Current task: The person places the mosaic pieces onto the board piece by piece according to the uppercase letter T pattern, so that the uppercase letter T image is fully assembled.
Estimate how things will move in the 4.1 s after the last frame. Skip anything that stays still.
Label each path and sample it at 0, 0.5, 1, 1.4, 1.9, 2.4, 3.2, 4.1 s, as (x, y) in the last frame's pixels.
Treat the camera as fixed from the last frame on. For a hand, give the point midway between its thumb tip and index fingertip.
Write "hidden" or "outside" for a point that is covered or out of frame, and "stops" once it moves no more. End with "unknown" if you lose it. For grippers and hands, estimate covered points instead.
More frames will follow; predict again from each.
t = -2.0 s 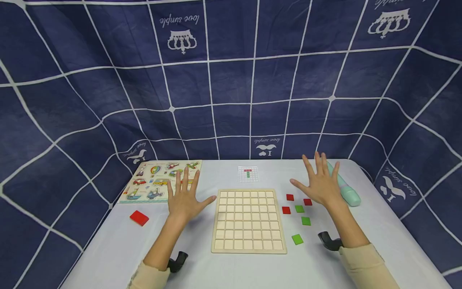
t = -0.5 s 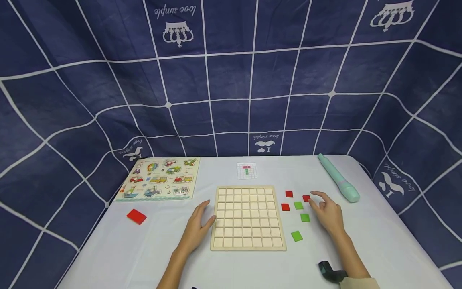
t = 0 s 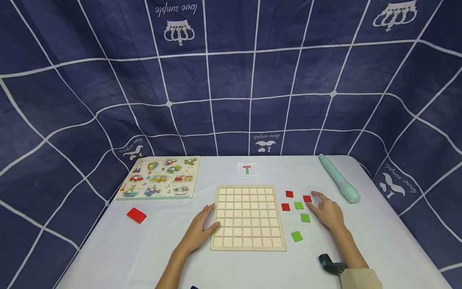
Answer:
red square tile: (307, 198) (307, 197) (310, 200) (286, 204) (259, 206) (254, 197) stops
right hand: (310, 200) (309, 200) (312, 204) (287, 208) (258, 210) (254, 199) (252, 199) (288, 196)

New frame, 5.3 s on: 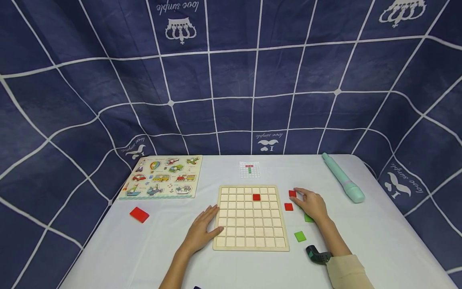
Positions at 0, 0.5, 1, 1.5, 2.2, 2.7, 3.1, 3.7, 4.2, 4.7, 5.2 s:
red square tile: (292, 193) (293, 193) (293, 193) (287, 198) (258, 205) (250, 196) stops
right hand: (292, 196) (293, 197) (293, 197) (287, 202) (256, 208) (248, 199) (247, 198) (246, 199) (249, 199) (275, 204) (288, 207)

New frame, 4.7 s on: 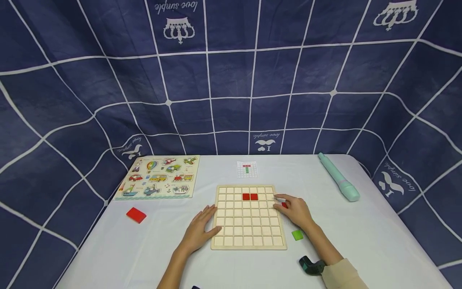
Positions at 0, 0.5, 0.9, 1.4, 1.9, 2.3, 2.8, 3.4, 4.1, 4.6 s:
red square tile: (285, 205) (285, 205) (285, 205) (286, 205) (272, 204) (251, 205) (239, 197) stops
right hand: (273, 203) (285, 206) (285, 209) (286, 208) (271, 207) (249, 207) (236, 199) (235, 198) (248, 201) (281, 205)

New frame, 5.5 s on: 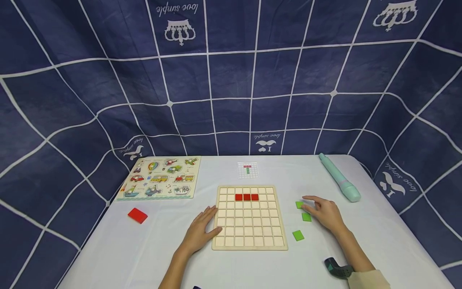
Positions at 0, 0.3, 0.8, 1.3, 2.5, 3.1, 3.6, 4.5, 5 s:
green square tile: (300, 205) (300, 205) (299, 204) (299, 204) (248, 203) stops
right hand: (303, 205) (303, 206) (302, 207) (301, 206) (247, 206) (246, 206) (246, 206) (259, 210) (291, 215)

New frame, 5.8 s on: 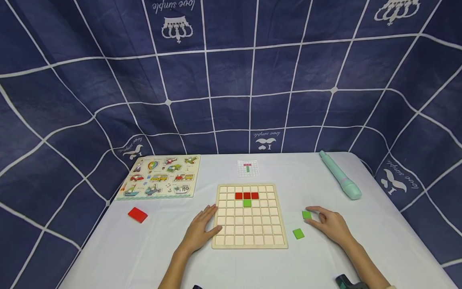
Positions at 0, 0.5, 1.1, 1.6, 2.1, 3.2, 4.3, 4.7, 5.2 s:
green square tile: (307, 215) (306, 215) (294, 212) (258, 214) (248, 210) stops
right hand: (307, 218) (307, 219) (292, 216) (256, 218) (245, 214) (251, 218) (300, 235) stops

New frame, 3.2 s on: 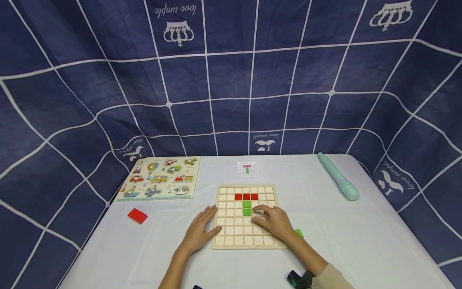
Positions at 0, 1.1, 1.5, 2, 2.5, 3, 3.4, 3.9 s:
green square tile: (300, 233) (300, 233) (300, 233) (297, 231) (279, 220) (250, 218) stops
right hand: (250, 218) (299, 235) (298, 237) (298, 236) (278, 225) (248, 223) stops

